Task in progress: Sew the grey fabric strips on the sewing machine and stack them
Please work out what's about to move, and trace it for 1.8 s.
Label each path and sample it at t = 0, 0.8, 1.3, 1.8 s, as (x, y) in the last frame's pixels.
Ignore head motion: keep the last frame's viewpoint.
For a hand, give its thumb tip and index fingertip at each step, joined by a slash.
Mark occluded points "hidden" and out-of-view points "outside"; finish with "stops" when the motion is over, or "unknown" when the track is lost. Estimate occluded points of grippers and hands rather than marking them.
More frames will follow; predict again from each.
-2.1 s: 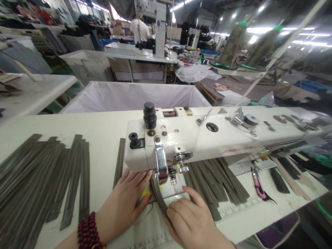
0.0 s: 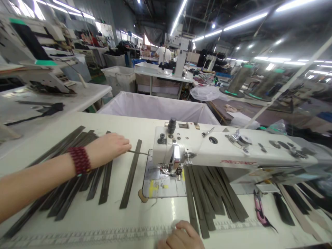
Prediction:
grey fabric strip: (190, 201) (159, 207) (161, 209) (162, 205)
left hand: (131, 145)/(125, 151) (152, 196)/(160, 180) (155, 194)/(160, 178) (155, 189)/(161, 176)

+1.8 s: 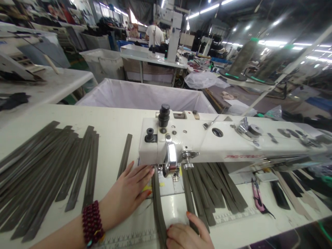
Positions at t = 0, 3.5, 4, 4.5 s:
grey fabric strip: (189, 199) (158, 211) (156, 210) (157, 205)
left hand: (150, 189)/(156, 173) (145, 194)/(155, 181) (145, 194)/(155, 179) (149, 189)/(156, 173)

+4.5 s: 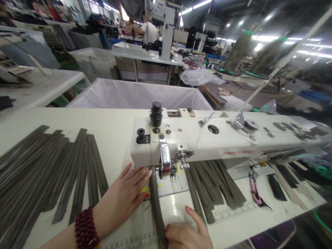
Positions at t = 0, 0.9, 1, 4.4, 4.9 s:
grey fabric strip: (156, 206) (155, 181) (154, 181) hidden hidden
grey fabric strip: (195, 198) hidden hidden (154, 208) (157, 207)
left hand: (146, 190)/(153, 174) (147, 184)/(153, 175) (147, 184)/(153, 175) (144, 193)/(153, 175) (146, 187)/(153, 171)
right hand: (176, 241)/outside (164, 195)/(165, 202) (162, 192)/(164, 199) unknown

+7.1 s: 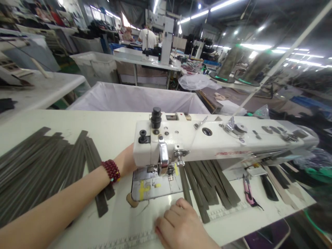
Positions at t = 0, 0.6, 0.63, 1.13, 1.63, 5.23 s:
pile of grey fabric strips: (37, 174) (24, 190) (26, 189) (27, 190) (8, 192) (54, 171)
grey fabric strip: (186, 187) (186, 187) (186, 187) (186, 187) (186, 187) (154, 200)
right hand: (161, 218)/(164, 229) (144, 191)/(141, 179) (142, 191)/(140, 181) (115, 196)/(120, 174) (39, 207)/(54, 173) (167, 223)/(163, 229)

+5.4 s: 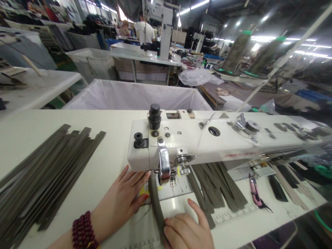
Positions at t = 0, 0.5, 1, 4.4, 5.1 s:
grey fabric strip: (155, 201) (155, 190) (153, 181) hidden hidden
grey fabric strip: hidden hidden hidden (155, 213) (155, 196)
right hand: (170, 228)/(165, 231) (165, 206)/(160, 206) (160, 188)/(158, 193) (172, 247)/outside (165, 212)/(163, 215)

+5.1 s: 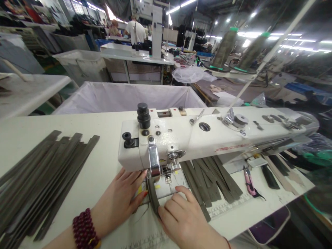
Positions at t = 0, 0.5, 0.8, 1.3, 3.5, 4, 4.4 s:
grey fabric strip: (153, 195) (150, 184) (149, 178) hidden (84, 179) stops
left hand: (145, 189)/(149, 173) (146, 188)/(147, 183) (146, 188)/(151, 175) (146, 189)/(148, 176) (143, 202)/(150, 184) (143, 201)/(150, 182) (144, 199)/(149, 181)
right hand: (163, 209)/(161, 212) (158, 191)/(159, 196) (159, 181)/(155, 183) (169, 186)/(167, 191) unknown

